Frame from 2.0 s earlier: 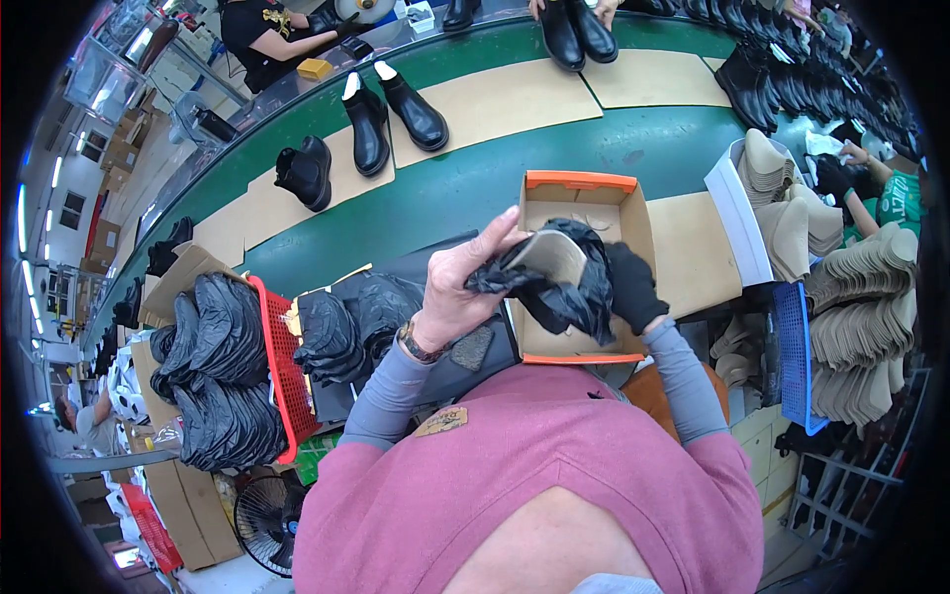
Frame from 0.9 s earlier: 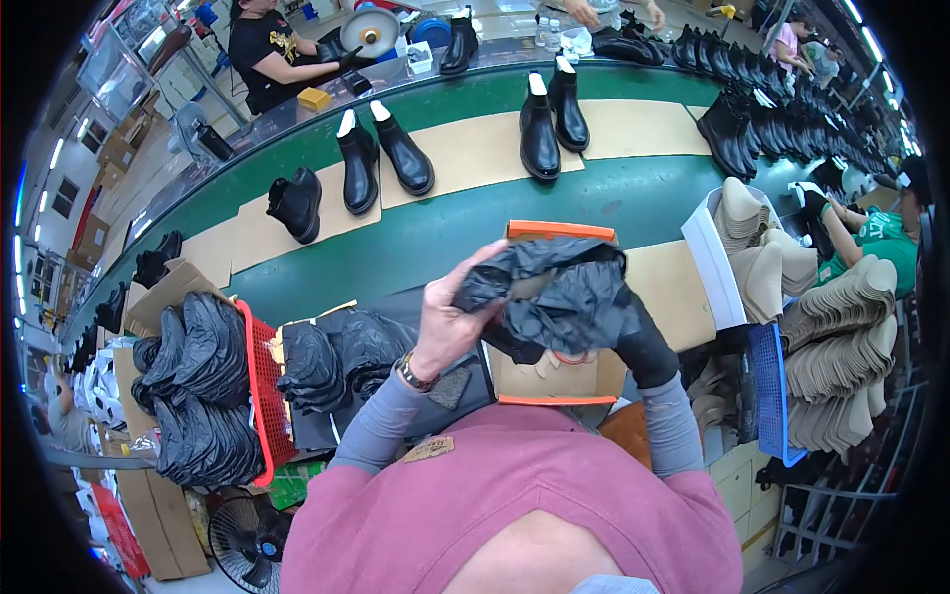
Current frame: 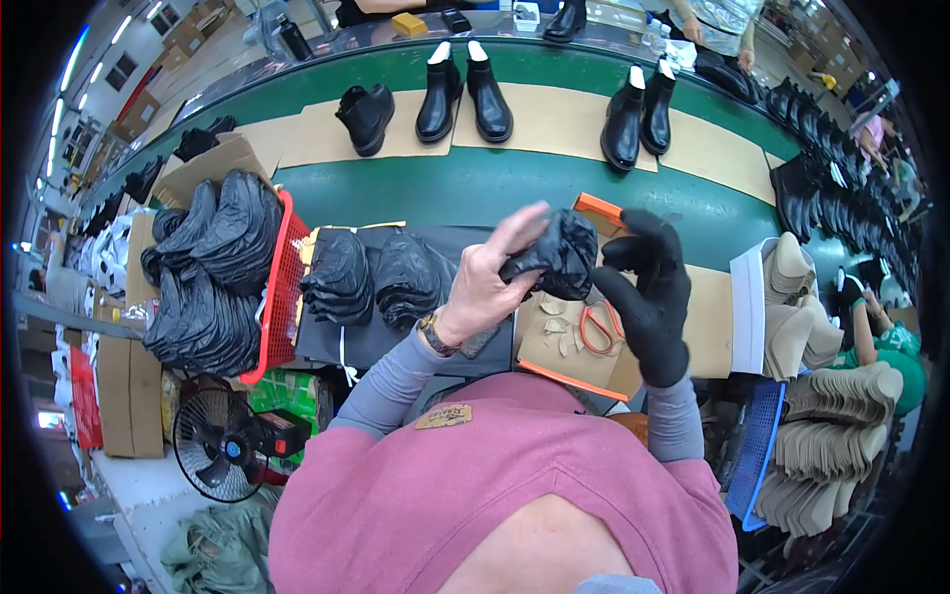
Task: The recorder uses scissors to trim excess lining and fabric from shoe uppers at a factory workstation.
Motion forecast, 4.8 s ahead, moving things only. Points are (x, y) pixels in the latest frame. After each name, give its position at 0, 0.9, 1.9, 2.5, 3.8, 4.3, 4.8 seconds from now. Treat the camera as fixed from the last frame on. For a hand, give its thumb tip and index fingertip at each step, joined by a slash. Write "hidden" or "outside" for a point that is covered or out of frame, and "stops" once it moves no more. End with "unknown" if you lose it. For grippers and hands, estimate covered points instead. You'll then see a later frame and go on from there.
black plastic-wrapped shoe insert: (555, 254) (451, 257) (340, 277) (334, 270) (341, 263) stops
black plastic-wrapped shoe insert: hidden hidden hidden hidden (166, 302) (139, 290) (516, 227)
left hand: (542, 278)/(543, 204) (427, 266)/(421, 228) (366, 294)/(288, 290) (358, 288)/(320, 275) (180, 319)/(166, 305) (145, 270)/(129, 253) (510, 265)/(482, 189)
right hand: (599, 274)/(622, 231) (462, 238)/(444, 213) (335, 252)/(329, 259) (334, 266)/(319, 264) (388, 210)/(377, 200) (355, 278)/(321, 180) (530, 247)/(536, 219)

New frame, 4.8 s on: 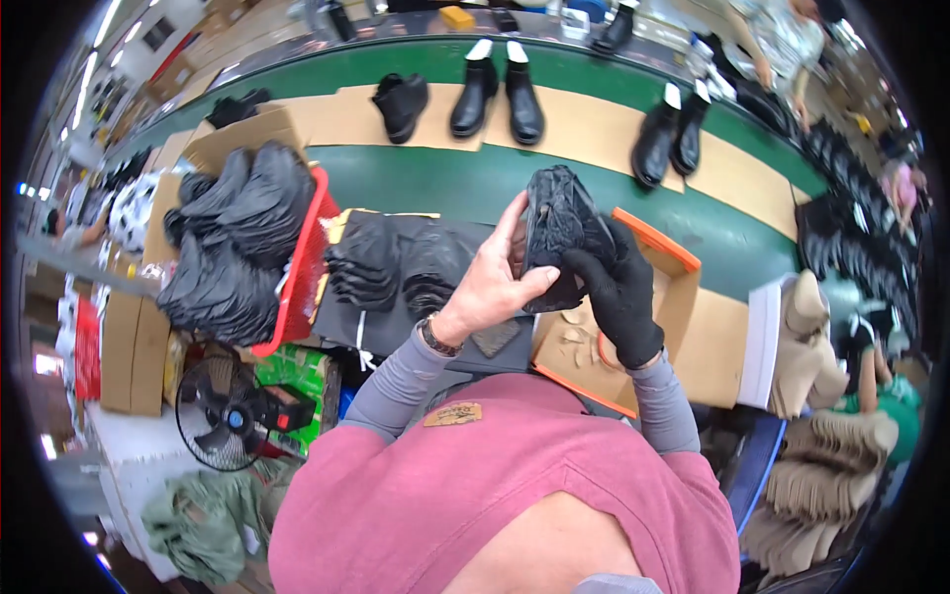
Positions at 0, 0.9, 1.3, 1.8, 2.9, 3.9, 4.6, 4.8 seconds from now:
black plastic-wrapped shoe insert: (560, 233) (623, 289) (616, 308) (612, 284) (623, 322) (600, 303) (602, 286) (583, 308)
left hand: (550, 270)/(530, 191) (573, 276)/(613, 250) (588, 281)/(605, 266) (579, 240)/(582, 239) (599, 301)/(603, 294) (570, 282)/(597, 259) (570, 260)/(590, 212) (569, 287)/(597, 235)
right hand: (571, 255)/(579, 228) (716, 267)/(727, 266) (695, 301)/(702, 285) (650, 350)/(652, 330) (665, 323)/(660, 307) (644, 338)/(648, 314) (630, 337)/(631, 311) (617, 346)/(627, 321)

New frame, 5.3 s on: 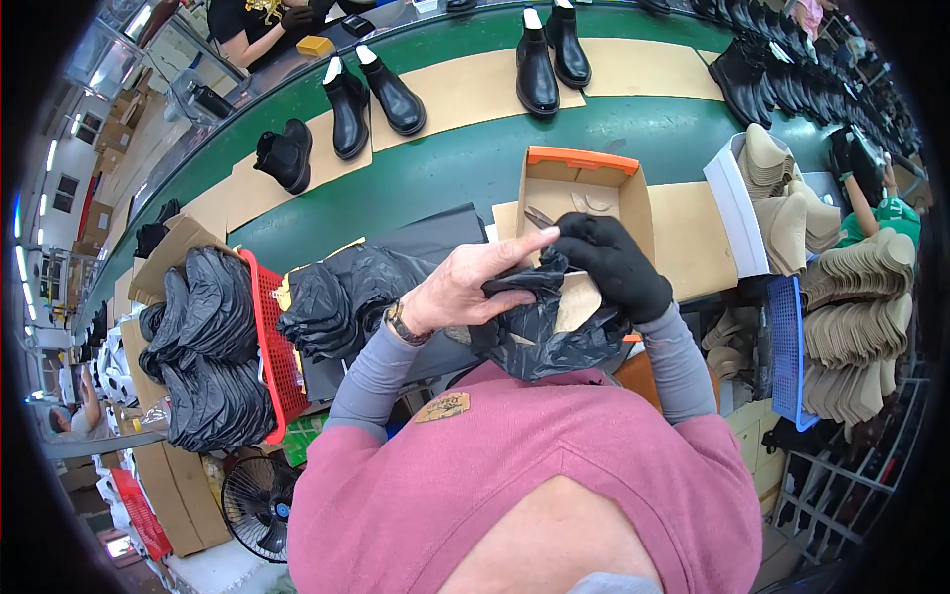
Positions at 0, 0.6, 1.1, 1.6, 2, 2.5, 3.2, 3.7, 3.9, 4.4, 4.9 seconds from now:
black plastic-wrapped shoe insert: (549, 315) (541, 306) (506, 255) (501, 260) (491, 254) (524, 251) (528, 261) (529, 268) (528, 269) (532, 281) (537, 278)
orange-handled scissors: (543, 223) (543, 223) (543, 223) (571, 247) (607, 240) (631, 290) (613, 299) (603, 296) stops
left hand: (532, 303)/(551, 229) (520, 294)/(525, 264) (499, 254)/(499, 215) (477, 253)/(483, 221) (466, 244)/(472, 213) (500, 240)/(510, 214) (500, 245)/(510, 221) (510, 254)/(518, 232) (507, 255)/(515, 233) (516, 266)/(525, 244) (519, 264)/(530, 242)
right hand: (562, 258)/(549, 255) (546, 272)/(542, 256) (530, 272)/(521, 244) (594, 266)/(597, 254) (607, 284)/(618, 263) (629, 340)/(625, 320) (622, 345)/(615, 314) (609, 349)/(612, 329) (605, 358)/(609, 338) (597, 355)/(593, 316) (604, 371)/(602, 350)

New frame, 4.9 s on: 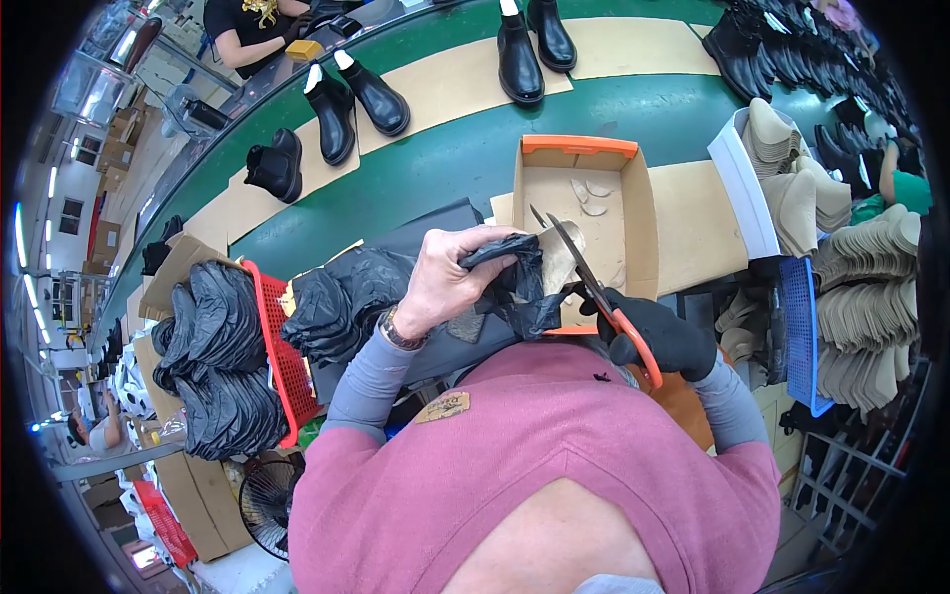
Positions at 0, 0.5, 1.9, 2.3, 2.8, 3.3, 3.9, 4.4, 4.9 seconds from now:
black plastic-wrapped shoe insert: (530, 275) (527, 275) (542, 297) (537, 298) (543, 296) (501, 196) (581, 285) (571, 264) (524, 260)
orange-handled scissors: (597, 294) (597, 292) (599, 302) (595, 296) (597, 284) (578, 230) (571, 241) stops
left hand: (510, 262)/(520, 238) (505, 260)/(515, 236) (529, 284)/(538, 263) (532, 282)/(539, 261) (546, 274)/(555, 251) (474, 207)/(441, 161) (530, 277)/(559, 218) (500, 270)/(548, 245) (466, 257)/(448, 175)
right hand: (605, 367)/(604, 345) (597, 346)/(600, 319) (583, 358)/(587, 312) (579, 350)/(591, 320) (592, 333)/(582, 319) (574, 247)/(599, 231) (579, 275)/(547, 240) (568, 236)/(546, 233) (658, 244)/(636, 203)

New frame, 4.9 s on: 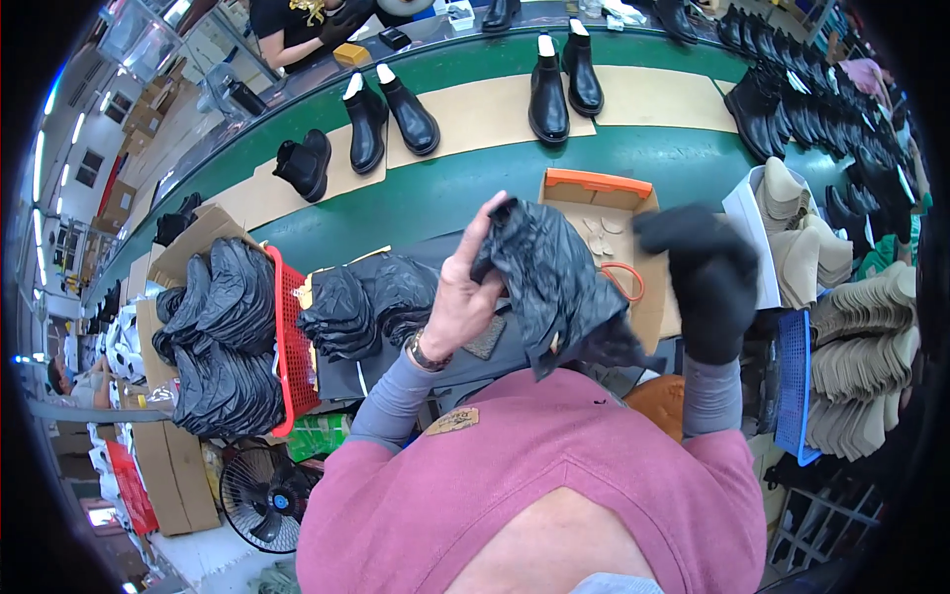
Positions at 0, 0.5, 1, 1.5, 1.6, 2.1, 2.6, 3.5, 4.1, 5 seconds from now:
black plastic-wrapped shoe insert: (552, 282) (538, 234) (509, 269) (464, 250) (436, 250) (422, 234) (393, 231) (378, 232) (380, 242) (386, 313)
left hand: (497, 273)/(496, 194) (530, 276)/(503, 194) (497, 256)/(497, 211) (409, 251)/(405, 224) (366, 267)/(362, 247) (398, 292)/(366, 278) (356, 303)/(309, 272) (340, 302)/(397, 263) (411, 348)/(347, 320) (362, 494)/(357, 493)
right hand: (679, 273)/(665, 236) (543, 264)/(539, 210) (513, 272)/(493, 228) (461, 243)/(436, 199) (441, 244)/(416, 204) (418, 243)/(397, 232) (441, 247)/(409, 235) (406, 249)/(383, 225) (394, 251)/(371, 238) (372, 321)/(353, 291)

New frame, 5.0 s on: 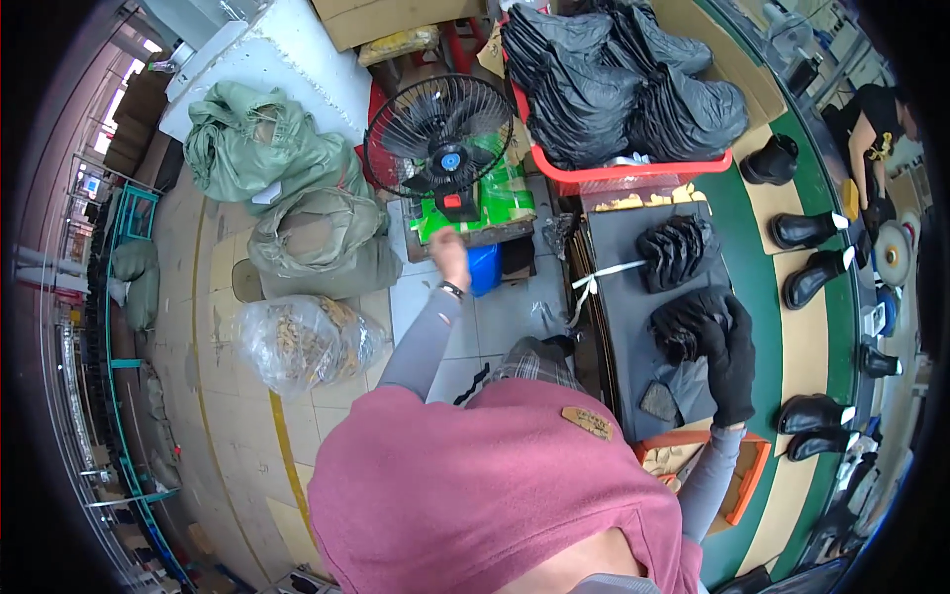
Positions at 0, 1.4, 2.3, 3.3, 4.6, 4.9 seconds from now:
left hand: (450, 234)/(450, 228) (487, 301)/(483, 312) (723, 232)/(729, 203) (546, 14)/(530, 5) (734, 469)/(761, 461) (727, 445)/(751, 442)
right hand: (710, 327)/(730, 299) (744, 379)/(768, 362) (671, 351)/(719, 314) (730, 414)/(772, 405) (717, 467)/(747, 461) (719, 438)/(747, 430)

